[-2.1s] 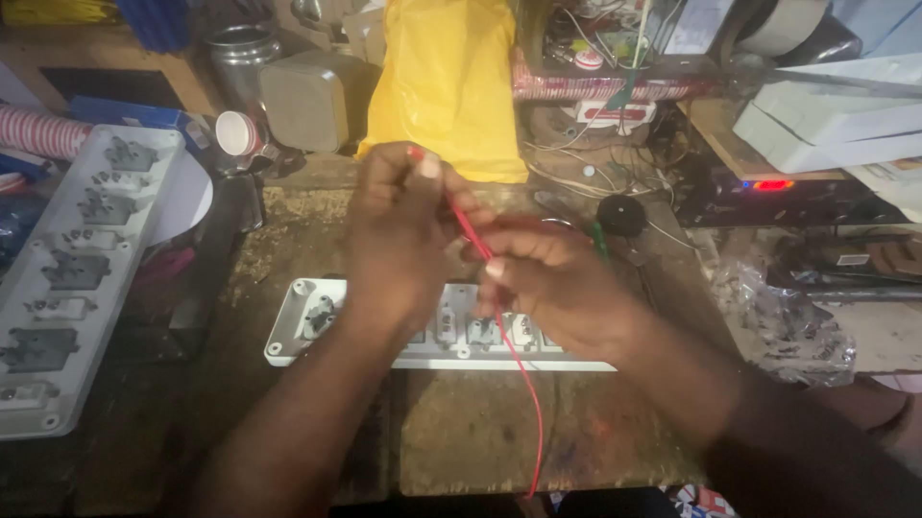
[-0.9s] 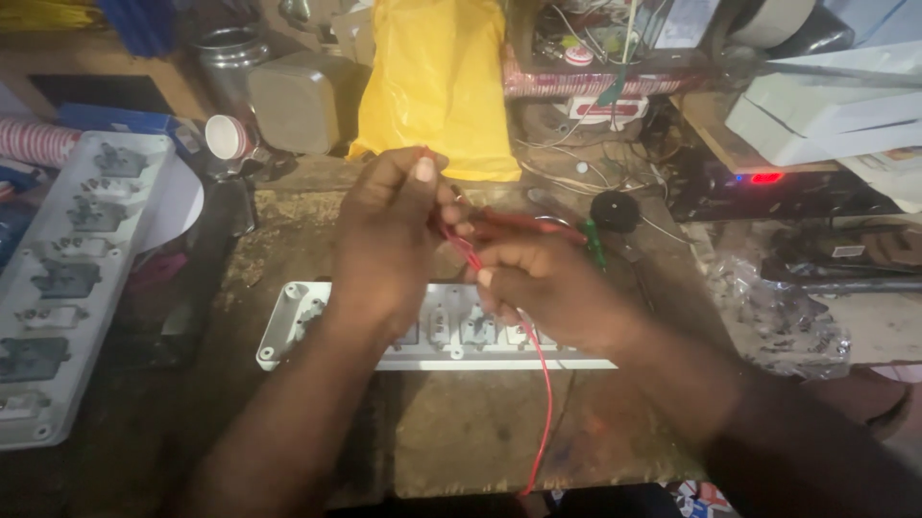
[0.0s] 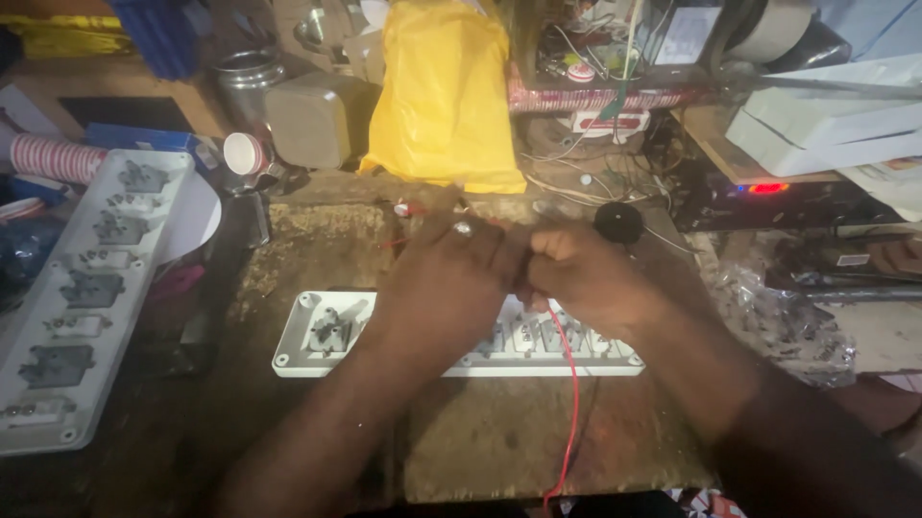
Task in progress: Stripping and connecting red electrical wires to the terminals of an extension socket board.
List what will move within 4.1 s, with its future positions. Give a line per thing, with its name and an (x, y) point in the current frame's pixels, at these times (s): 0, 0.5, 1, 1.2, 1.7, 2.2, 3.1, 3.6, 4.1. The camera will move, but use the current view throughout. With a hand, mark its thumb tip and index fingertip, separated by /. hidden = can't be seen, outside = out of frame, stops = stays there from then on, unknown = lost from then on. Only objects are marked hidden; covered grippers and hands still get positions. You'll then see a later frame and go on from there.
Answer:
long red wire: (573, 371) (570, 374) (574, 364) (572, 366) (585, 372) (588, 371) (556, 336) (504, 325) (513, 351)
red-handled pliers: (515, 230) (515, 230) (515, 230) (515, 230) hidden hidden (515, 242) (481, 194) (424, 239)
left hand: (498, 271)/(512, 231) (499, 282)/(507, 261) (460, 260)/(480, 243) (467, 259)/(478, 241) (472, 262)/(485, 242) (507, 265)/(513, 247) (457, 205)/(468, 219) (361, 170)/(370, 191) (348, 154)/(360, 167)
right hand: (526, 274)/(503, 280) (518, 264)/(512, 279) (530, 275)/(526, 233) (522, 249)/(526, 228) (509, 254)/(497, 240) (521, 253)/(507, 242) (518, 279)/(493, 229) (566, 246)/(519, 242) (507, 304)/(453, 243)

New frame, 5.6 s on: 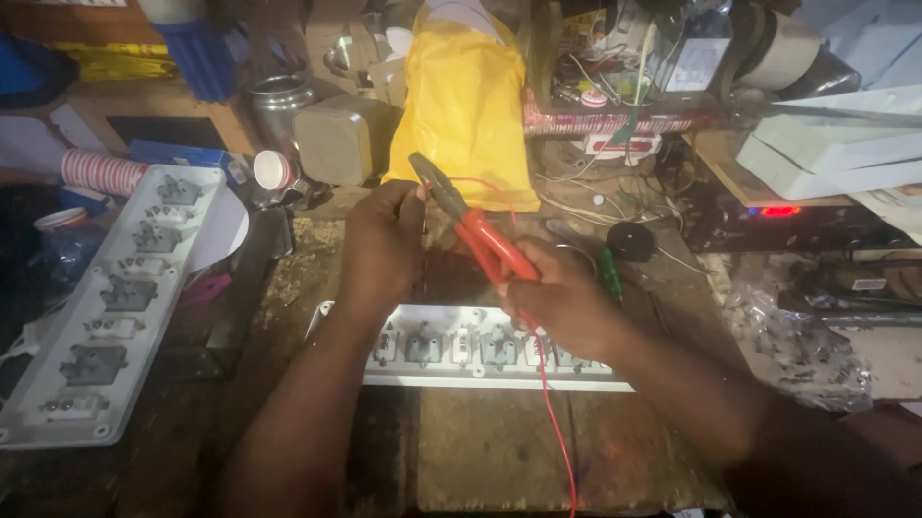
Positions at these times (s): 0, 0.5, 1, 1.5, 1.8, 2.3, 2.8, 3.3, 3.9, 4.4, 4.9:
long red wire: (542, 363) (548, 381) (550, 387) (548, 386) (545, 389) (530, 379) (513, 356) (526, 367) (540, 367) stops
red-handled pliers: (475, 230) (479, 234) (484, 233) (500, 228) (512, 228) (520, 227) (538, 206) (519, 251) (532, 248) stops
short red wire piece: (425, 190) (394, 202) (377, 222) (361, 243) (352, 255) stops
short red wire piece: hidden hidden hidden hidden hidden hidden (436, 245) (436, 261) (458, 255) (479, 250) (487, 248)
left hand: (421, 190)/(429, 206) (406, 216)/(414, 221) (412, 235)/(407, 226) (389, 219)/(379, 216) (468, 245)/(473, 232) (466, 224)/(464, 224) (438, 210)/(441, 205) (422, 227)/(442, 204) (470, 221)/(481, 201) (472, 191)/(485, 184) (476, 194)/(500, 186)
right hand: (503, 290)/(504, 282) (505, 287)/(490, 264) (506, 291)/(481, 252) (517, 283)/(494, 246) (518, 275)/(503, 242) (521, 274)/(505, 239) (540, 256)/(521, 205) (527, 272)/(509, 261) (523, 255)/(513, 262) (510, 269)/(496, 265) (501, 286)/(484, 269)

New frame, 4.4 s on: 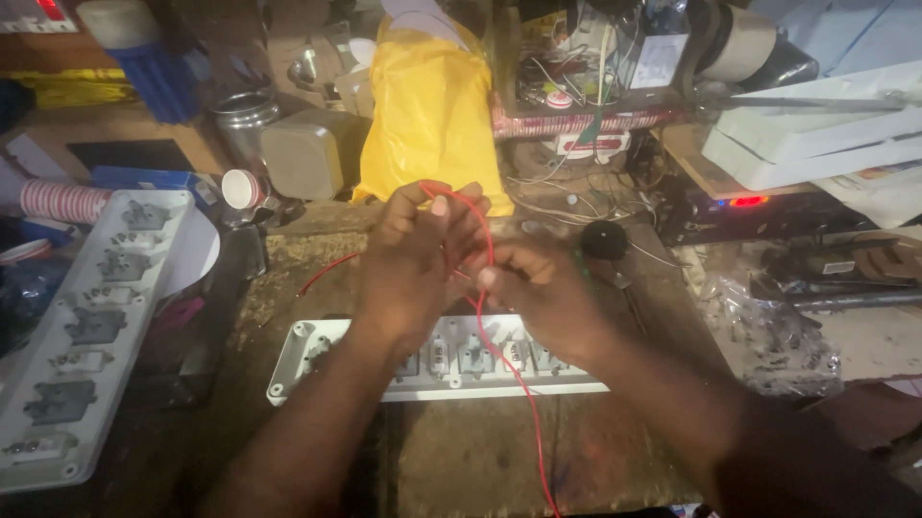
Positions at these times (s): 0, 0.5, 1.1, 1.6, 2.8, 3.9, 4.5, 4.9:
long red wire: (514, 371) (520, 368) (520, 369) (542, 371) (540, 374) (467, 366) (409, 393) (424, 386)
red-handled pliers: (504, 254) (504, 254) (504, 254) (504, 254) (504, 254) (478, 234) (388, 311) (390, 309)
short red wire piece: (449, 259) (458, 257) (457, 255) (442, 257) (446, 283) (357, 245) (309, 230) (317, 229)
left hand: (438, 201)/(452, 193) (442, 204)/(467, 195) (442, 206)/(472, 202) (407, 189)/(428, 204) (402, 191)/(421, 201) (274, 164)/(295, 170) (214, 161)/(238, 166) (228, 160)/(247, 159)
right hand: (483, 276)/(470, 273) (475, 294)/(457, 277) (469, 303)/(457, 304) (471, 295)/(458, 308) (468, 310)/(475, 321) (509, 246)/(504, 250) (479, 362)/(401, 296) (471, 363)/(396, 298)

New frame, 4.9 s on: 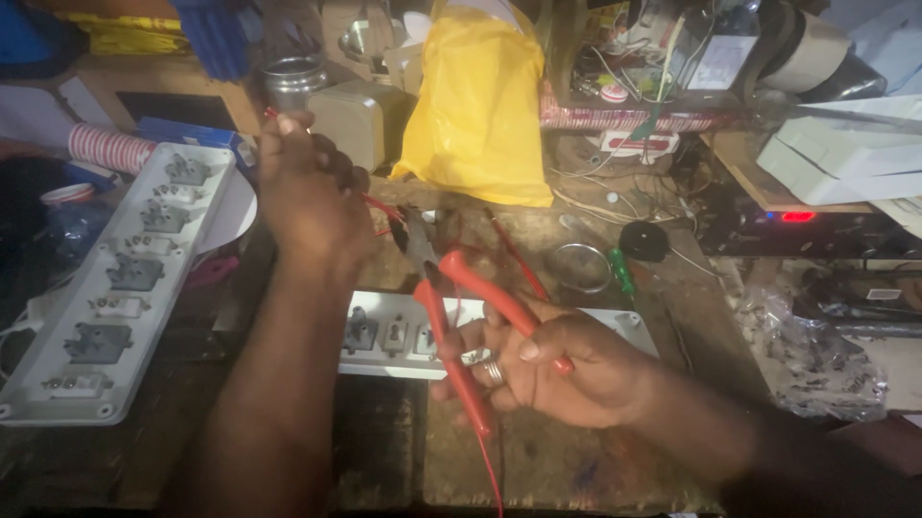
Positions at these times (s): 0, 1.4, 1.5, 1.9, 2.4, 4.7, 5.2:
long red wire: (461, 367) (460, 376) (463, 379) (493, 426) hidden hidden (577, 449)
red-handled pliers: (449, 285) (458, 281) (459, 282) (461, 282) (465, 285) (559, 279) (563, 261)
short red wire piece: (366, 199) (389, 213) (391, 217) (338, 119) hidden hidden (448, 514)
left hand: (288, 118)/(305, 119) (331, 130)/(350, 131) (339, 133)/(358, 134) (347, 128)/(365, 134) (549, 474)/(500, 386) unknown
right hand: (526, 349)/(446, 275) (495, 331)/(456, 272) (495, 329)/(461, 277) (495, 323)/(465, 268) (500, 346)/(482, 255) (593, 314)/(576, 278) (590, 290)/(588, 263)

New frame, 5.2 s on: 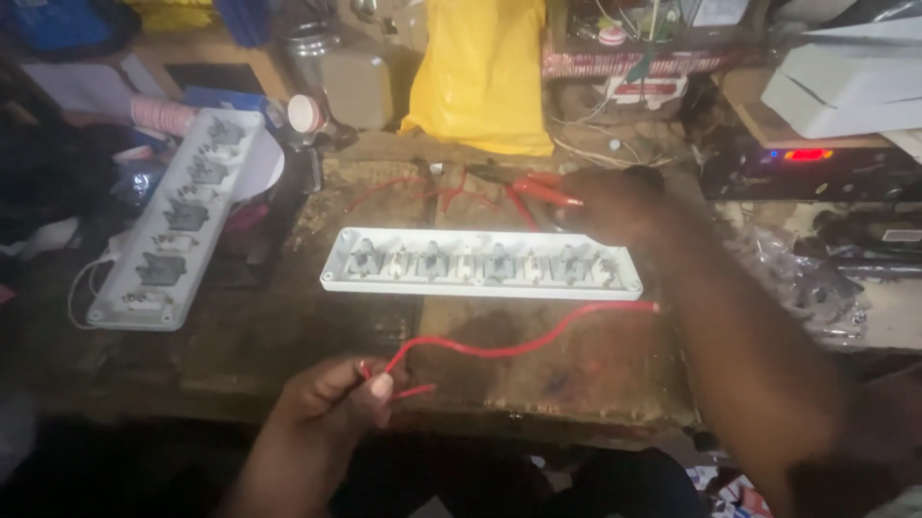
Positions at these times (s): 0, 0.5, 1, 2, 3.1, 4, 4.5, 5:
long red wire: (516, 350) (557, 214) (552, 208) (541, 205) (524, 211) (518, 206) (534, 233) (516, 255)
red-handled pliers: (530, 190) (534, 144) stops
short red wire piece: (396, 393) (438, 314) (320, 38) (376, 145) (375, 149) (306, 157) stops
short red wire piece: (452, 194) (452, 194) (452, 194) (452, 194) (452, 194) (469, 170) (478, 156) (493, 163)
left hand: (385, 386)/(400, 402) (428, 310)/(446, 328) (321, 58)/(342, 92) (369, 151)/(372, 141) (390, 170)/(391, 158) (497, 182)/(489, 175) (478, 106)/(490, 97) (489, 129)/(497, 130)
right hand: (557, 218)/(560, 193) (524, 265)/(499, 262) (708, 56)/(670, 96) (679, 75)/(647, 107) (668, 83)/(645, 113) (636, 89)/(615, 106) (555, 148)/(544, 180) (498, 202)/(502, 212)

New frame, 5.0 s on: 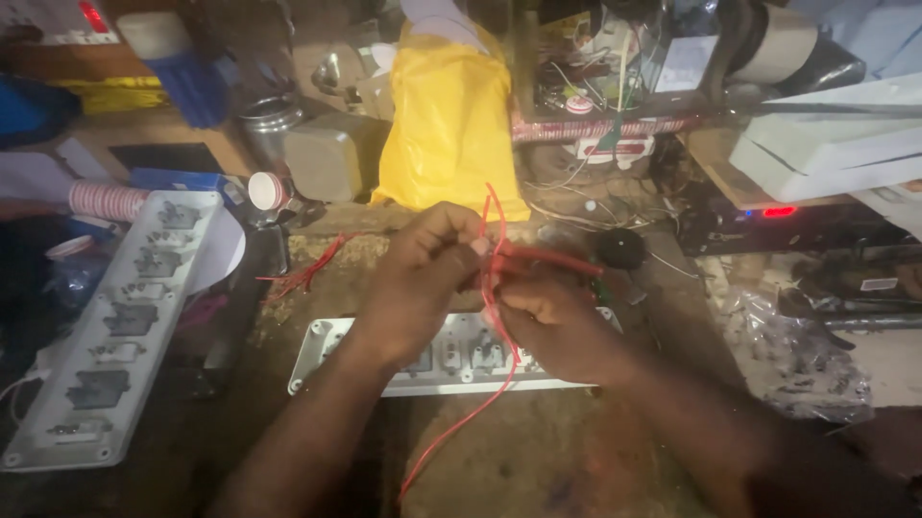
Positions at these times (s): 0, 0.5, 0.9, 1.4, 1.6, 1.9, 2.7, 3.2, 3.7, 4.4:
long red wire: (514, 360) (515, 379) (523, 376) (521, 377) (494, 377) (488, 380) (462, 384) (459, 384) (461, 385) (478, 390)
short red wire piece: (484, 273) (484, 291) (479, 293) (479, 300) (478, 308) (485, 322) (499, 313) (503, 319) (505, 338) (455, 299)
left hand: (478, 245)/(487, 246) (482, 244)/(490, 250) (487, 245)/(501, 250) (493, 250)/(502, 260) (504, 253)/(513, 266) (519, 274)/(528, 279) (513, 263)/(524, 250) (526, 279)/(533, 259) (512, 269)/(523, 259) (406, 200)/(420, 211)
right hand: (492, 311)/(497, 320) (487, 323)/(497, 330) (496, 318)/(507, 326) (496, 324)/(489, 323) (531, 274)/(507, 269) (539, 263)/(523, 255) (537, 271)/(530, 263) (533, 281)/(530, 272) (524, 278)/(507, 278) (477, 327)/(465, 340)

